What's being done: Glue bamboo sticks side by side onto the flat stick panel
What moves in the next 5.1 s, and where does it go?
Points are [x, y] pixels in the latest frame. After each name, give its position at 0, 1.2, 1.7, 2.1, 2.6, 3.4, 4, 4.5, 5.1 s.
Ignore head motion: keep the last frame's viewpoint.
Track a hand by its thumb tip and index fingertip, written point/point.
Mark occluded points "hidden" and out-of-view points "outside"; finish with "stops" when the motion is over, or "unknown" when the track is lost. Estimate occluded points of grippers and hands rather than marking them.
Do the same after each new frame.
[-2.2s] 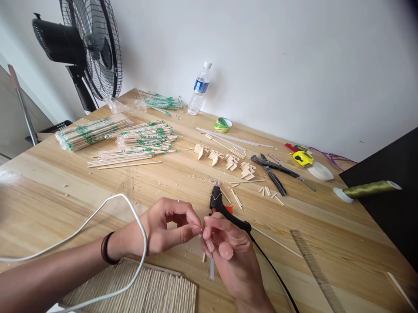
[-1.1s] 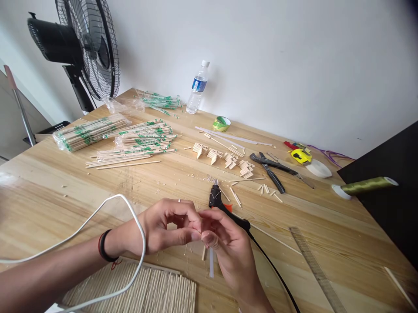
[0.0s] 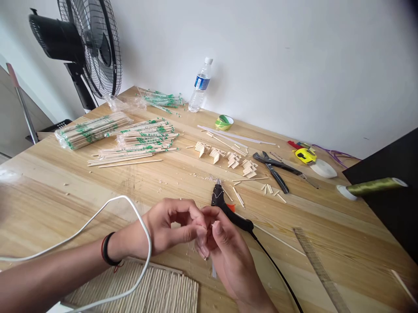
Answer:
left hand: [209, 230]/[204, 238] [208, 226]/[201, 235] [208, 239]/[202, 246] [206, 223]/[202, 231] [204, 223]/[202, 227] [206, 229]/[193, 241] [208, 237]/[198, 242] [203, 231]/[192, 241] [202, 212]/[192, 220]
right hand: [214, 219]/[196, 216] [204, 222]/[194, 221] [210, 221]/[195, 226] [214, 220]/[197, 220] [200, 226]/[196, 225] [203, 238]/[198, 239] [200, 235]/[202, 234] [196, 238]/[198, 241] [200, 222]/[191, 224]

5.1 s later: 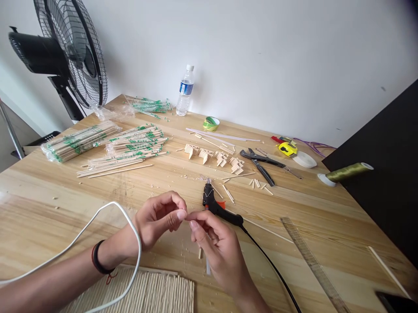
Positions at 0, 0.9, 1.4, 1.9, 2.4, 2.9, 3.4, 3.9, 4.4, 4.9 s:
left hand: [189, 211]/[182, 219] [189, 214]/[176, 215] [190, 217]/[184, 219] [191, 216]/[192, 226] [195, 224]/[190, 232] [195, 226]/[191, 236] [190, 218]/[187, 231] [186, 208]/[201, 228] [188, 224]/[183, 234] [188, 230]/[194, 230]
right hand: [190, 221]/[182, 224] [189, 225]/[186, 231] [200, 217]/[196, 233] [189, 223]/[187, 218] [195, 221]/[191, 228] [196, 221]/[193, 230] [197, 220]/[193, 228] [203, 212]/[199, 222] [198, 224]/[195, 226] [199, 221]/[195, 225]

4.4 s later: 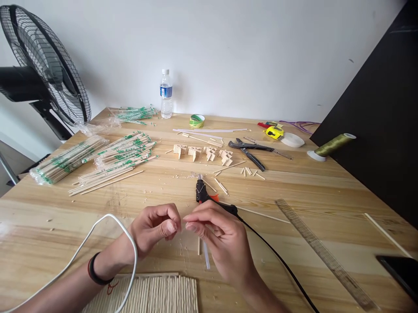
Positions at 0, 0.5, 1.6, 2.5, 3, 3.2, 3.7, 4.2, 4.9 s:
left hand: [176, 225]/[177, 236] [174, 230]/[183, 230] [182, 247]/[182, 225] [186, 236]/[174, 224] [186, 234]/[173, 223] [186, 237]/[173, 224] [183, 232]/[173, 224] [185, 229]/[173, 224] [184, 227]/[174, 224]
right hand: [185, 223]/[182, 225] [186, 219]/[182, 224] [179, 251]/[178, 242] [183, 245]/[191, 247] [179, 235]/[180, 241] [182, 237]/[184, 243] [182, 234]/[183, 239] [181, 232]/[182, 237] [184, 225]/[181, 228]

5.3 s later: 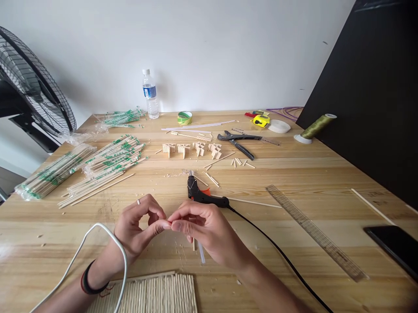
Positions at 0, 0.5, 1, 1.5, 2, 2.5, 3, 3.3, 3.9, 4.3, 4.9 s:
left hand: [171, 221]/[164, 223] [171, 227]/[165, 228] [173, 233]/[166, 229] [177, 254]/[166, 241] [173, 223]/[162, 227] [172, 223]/[163, 228] [172, 221]/[164, 230] [171, 221]/[164, 229] [174, 229]/[170, 236] [175, 227]/[173, 240] [175, 223]/[174, 234]
right hand: [166, 225]/[165, 225] [166, 232]/[164, 225] [165, 239]/[172, 236] [165, 263]/[178, 257] [168, 225]/[176, 230] [167, 225]/[174, 232] [168, 222]/[172, 228] [168, 221]/[172, 226] [170, 227]/[180, 236] [172, 225]/[180, 234] [174, 217]/[182, 233]

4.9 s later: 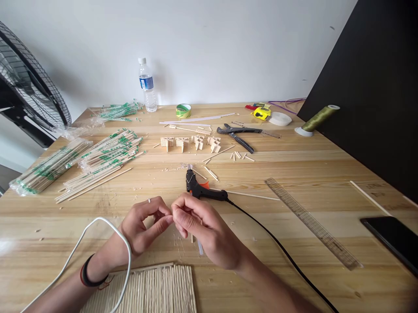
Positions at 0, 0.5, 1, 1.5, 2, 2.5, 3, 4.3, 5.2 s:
right hand: [171, 211]/[179, 226] [171, 208]/[176, 225] [171, 208]/[173, 222] [171, 209]/[169, 217] [169, 213]/[168, 216] [164, 218]/[170, 220] [162, 223]/[168, 225] [162, 226]/[168, 233] [164, 220]/[167, 230]

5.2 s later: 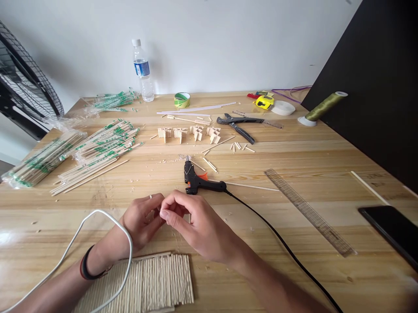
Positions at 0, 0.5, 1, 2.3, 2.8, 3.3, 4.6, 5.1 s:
left hand: [169, 211]/[167, 217] [166, 201]/[165, 206] [166, 201]/[165, 210] [170, 206]/[163, 221] [171, 208]/[168, 221] [169, 207]/[166, 221] [172, 214]/[171, 229] [165, 205]/[163, 219]
right hand: [160, 212]/[164, 222] [163, 207]/[164, 213] [164, 204]/[156, 205] [168, 200]/[166, 210] [171, 201]/[171, 212] [168, 202]/[170, 214] [168, 201]/[176, 218] [165, 203]/[164, 208]

